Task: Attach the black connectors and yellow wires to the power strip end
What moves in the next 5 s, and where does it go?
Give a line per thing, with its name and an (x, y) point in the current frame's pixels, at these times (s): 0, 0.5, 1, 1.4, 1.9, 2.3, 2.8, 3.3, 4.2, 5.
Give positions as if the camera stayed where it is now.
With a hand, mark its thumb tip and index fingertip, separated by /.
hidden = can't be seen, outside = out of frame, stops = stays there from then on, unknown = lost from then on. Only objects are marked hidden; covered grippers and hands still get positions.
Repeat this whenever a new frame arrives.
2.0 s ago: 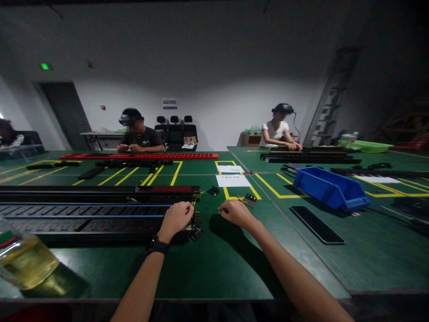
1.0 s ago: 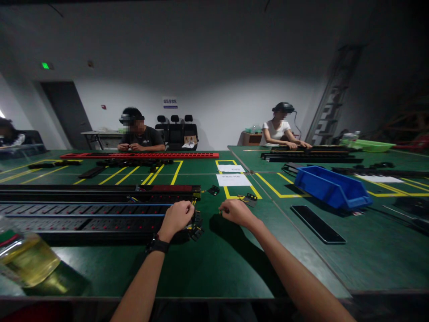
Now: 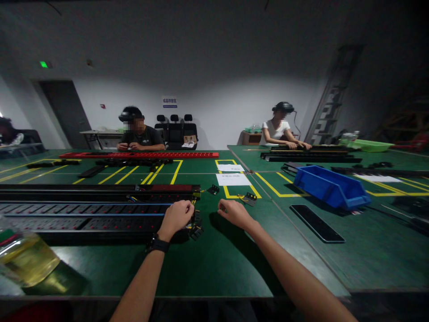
left hand: (192, 206)/(191, 213) (192, 206)/(190, 213) (192, 206)/(190, 214) (192, 206)/(190, 214) (192, 206)/(190, 213) (192, 206)/(189, 214) (191, 207)/(189, 214) (191, 208)/(190, 214) (191, 208)/(192, 217) (199, 196)/(202, 196)
right hand: (220, 211)/(220, 210) (218, 211)/(220, 211) (219, 215)/(215, 216) (218, 214)/(215, 216) (219, 215)/(216, 215) (218, 215)/(216, 215) (218, 215)/(215, 216) (218, 216)/(216, 217) (218, 219)/(215, 222) (204, 201)/(205, 203)

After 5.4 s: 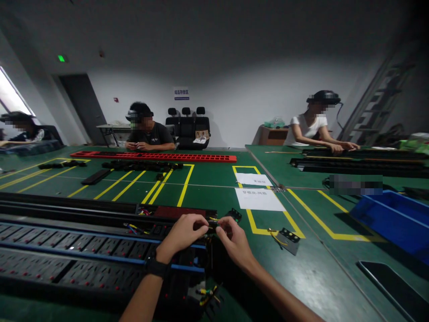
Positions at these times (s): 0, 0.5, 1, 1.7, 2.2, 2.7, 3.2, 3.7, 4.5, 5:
short yellow-green wire: (212, 228) (210, 238) (210, 238) (210, 237) (210, 239) (210, 238) (209, 239) (212, 237) hidden hidden
left hand: (206, 227)/(209, 228) (203, 233)/(202, 232) (204, 232)/(203, 233) (204, 233)/(204, 234) (204, 231)/(204, 233) (205, 232)/(206, 233) (206, 232)/(205, 234) (206, 236)/(208, 232) (209, 235)/(212, 237) (209, 235)/(211, 236)
right hand: (217, 227)/(217, 227) (218, 238)/(213, 238) (219, 240)/(212, 237) (220, 241)/(212, 236) (220, 242)/(214, 239) (219, 242)/(213, 237) (219, 241)/(211, 235) (221, 240)/(214, 231) (226, 229)/(222, 230) (290, 226)/(288, 223)

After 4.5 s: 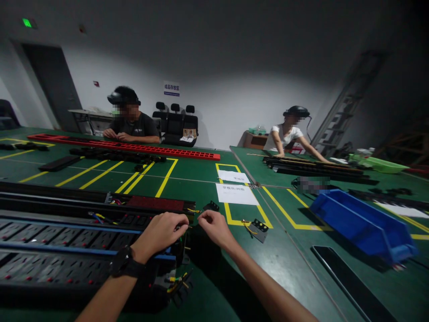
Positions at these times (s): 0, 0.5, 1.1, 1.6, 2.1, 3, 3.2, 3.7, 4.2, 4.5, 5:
black terminal connector with grey tab: (258, 230) (257, 228) (262, 221) (203, 228) (192, 229) (190, 232) (189, 231) (187, 228) (186, 227) stops
left hand: (185, 225)/(187, 228) (184, 225)/(187, 228) (184, 224)/(189, 227) (180, 225)/(188, 227) (181, 225)/(187, 227) (181, 226)/(189, 226) (181, 226)/(189, 227) (176, 227)/(182, 227) stops
right hand: (202, 220)/(198, 222) (262, 219)/(260, 217) (270, 214)/(267, 214) (204, 226)/(207, 225) (197, 229)/(200, 226) (203, 230)/(198, 226) (202, 226)/(197, 223) (196, 228)/(192, 222) (192, 232)/(187, 219) stops

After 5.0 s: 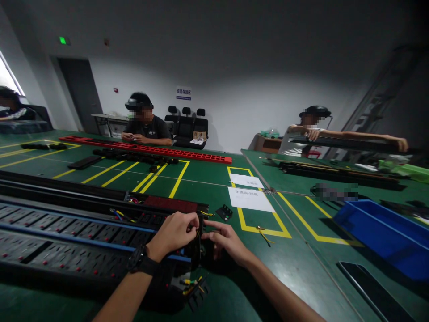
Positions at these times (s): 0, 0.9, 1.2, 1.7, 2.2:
right hand: (208, 236)/(202, 222) (208, 234)/(202, 221) (208, 233)/(203, 221) (224, 218)/(224, 224) (260, 225)/(258, 226)

